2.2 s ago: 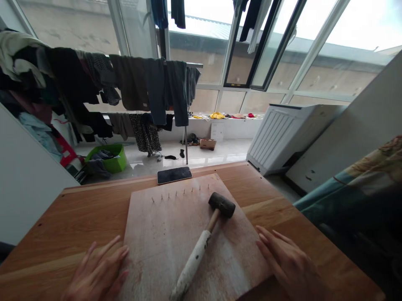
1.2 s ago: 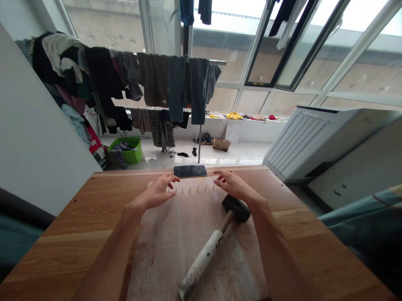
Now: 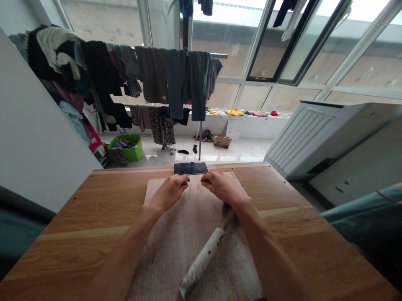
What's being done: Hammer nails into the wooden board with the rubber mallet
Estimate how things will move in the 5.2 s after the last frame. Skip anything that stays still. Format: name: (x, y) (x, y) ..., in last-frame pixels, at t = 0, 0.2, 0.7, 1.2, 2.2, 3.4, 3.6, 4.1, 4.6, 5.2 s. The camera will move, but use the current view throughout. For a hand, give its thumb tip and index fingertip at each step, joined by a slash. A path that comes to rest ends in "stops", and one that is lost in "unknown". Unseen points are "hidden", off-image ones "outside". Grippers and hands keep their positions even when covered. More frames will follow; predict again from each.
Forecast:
rubber mallet with white handle: (219, 232) (219, 232) (219, 232) (219, 232) (219, 232) (219, 232) (214, 235) (245, 237) (247, 218) (244, 221)
pale wooden board: (196, 232) (196, 232) (196, 232) (196, 232) (122, 242) (195, 231) stops
left hand: (187, 185)/(191, 184) (190, 186)/(195, 187) (193, 199)/(198, 191) (181, 217)/(185, 202) unknown
right hand: (203, 182)/(201, 187) (199, 185)/(197, 189) (199, 195)/(195, 197) (234, 188)/(227, 185) (182, 275)/(171, 247) (217, 255)/(210, 229) (216, 246)/(210, 232) (237, 237)/(236, 235) (238, 207)/(235, 208) (234, 208)/(235, 193)

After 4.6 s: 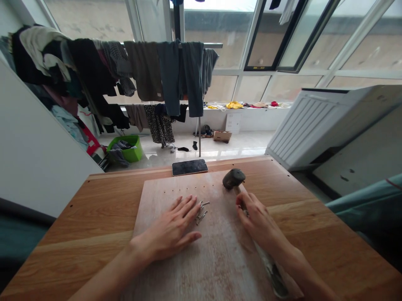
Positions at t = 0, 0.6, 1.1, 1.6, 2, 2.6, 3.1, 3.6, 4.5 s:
steel nail: hidden hidden hidden hidden (213, 221) (222, 180) stops
left hand: (199, 237)/(203, 207) (197, 217)/(194, 214) (199, 222)/(203, 221) (211, 228)/(206, 233) (214, 226)/(212, 231) (220, 183)/(222, 182) stops
right hand: (240, 205)/(237, 206) (236, 207)/(236, 191) (238, 207)/(236, 190) (239, 207)/(234, 191) (241, 205)/(236, 190) (242, 205)/(237, 191) (243, 204)/(237, 188) (238, 199)/(235, 185) (240, 201)/(239, 204)

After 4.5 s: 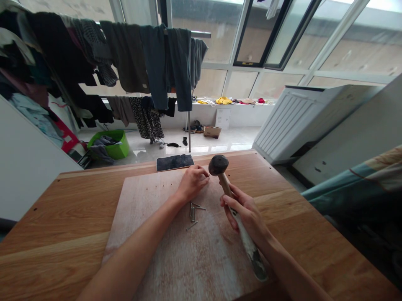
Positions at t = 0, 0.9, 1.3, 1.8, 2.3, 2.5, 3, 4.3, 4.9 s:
rubber mallet with white handle: (234, 209) (232, 213) (233, 211) (233, 210) (234, 209) (234, 209) (225, 214) (232, 208) (231, 209)
steel nail: hidden hidden hidden (199, 190) (199, 177) (198, 177) (199, 178) hidden (197, 180)
left hand: (207, 178)/(210, 178) (206, 179)/(210, 179) (200, 192)/(206, 191) (198, 192)/(200, 193) (199, 177)/(201, 176) (198, 179)/(200, 178) (198, 179)/(201, 174) (202, 197)/(203, 189) (193, 183)/(198, 178)
right hand: (223, 195)/(223, 197) (221, 196)/(218, 196) (223, 192)/(224, 197) (222, 193)/(222, 197) (222, 193)/(223, 197) (224, 193)/(224, 195) (213, 196)/(209, 190) (224, 190)/(221, 187) (222, 191)/(219, 188)

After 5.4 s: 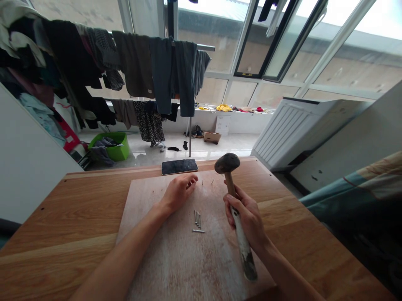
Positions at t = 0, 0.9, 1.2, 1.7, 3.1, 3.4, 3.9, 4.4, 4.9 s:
rubber mallet with white handle: (236, 211) (216, 222) (217, 220) (225, 215) (221, 216) (216, 216) (208, 219) (220, 213) (219, 214)
steel nail: hidden hidden hidden (203, 221) (186, 183) (185, 183) (185, 184) stops
left hand: (193, 184)/(198, 183) (191, 186)/(196, 181) (191, 186)/(196, 178) (200, 226)/(201, 225) (186, 183)/(186, 184) (186, 185)/(188, 182) (184, 186)/(188, 177) (199, 220)/(200, 213) (194, 219)/(196, 222)
right hand: (226, 194)/(222, 186) (205, 207)/(200, 202) (206, 205)/(202, 202) (215, 199)/(214, 200) (211, 202)/(210, 203) (206, 200)/(203, 200) (197, 206)/(193, 203) (211, 197)/(209, 197) (210, 199)/(209, 199)

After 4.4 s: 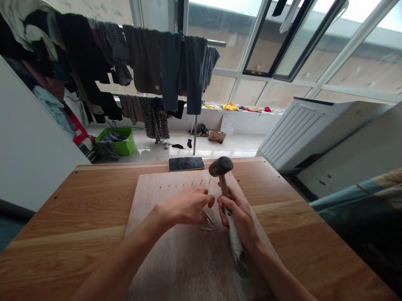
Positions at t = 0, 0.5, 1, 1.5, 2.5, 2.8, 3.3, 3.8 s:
rubber mallet with white handle: (229, 212) (227, 213) (228, 213) (226, 214) (209, 220) (222, 210) (226, 210) (223, 212)
steel nail: hidden (204, 214) (189, 177) (184, 182) stops
steel nail: hidden hidden (203, 216) (203, 216) (203, 216) (203, 216) (192, 198) (176, 184)
left hand: (206, 218)/(207, 211) (201, 216)/(202, 219) (189, 179)/(192, 177) (181, 184)/(184, 183) (183, 186)/(182, 182) (193, 202)/(194, 197) (186, 201)/(189, 202) (173, 186)/(174, 188)
right hand: (220, 196)/(217, 195) (219, 197)/(217, 197) (219, 196)/(215, 195) (218, 197)/(214, 189) (198, 206)/(193, 201) (215, 195)/(211, 192) (217, 194)/(215, 193) (215, 196)/(210, 190)

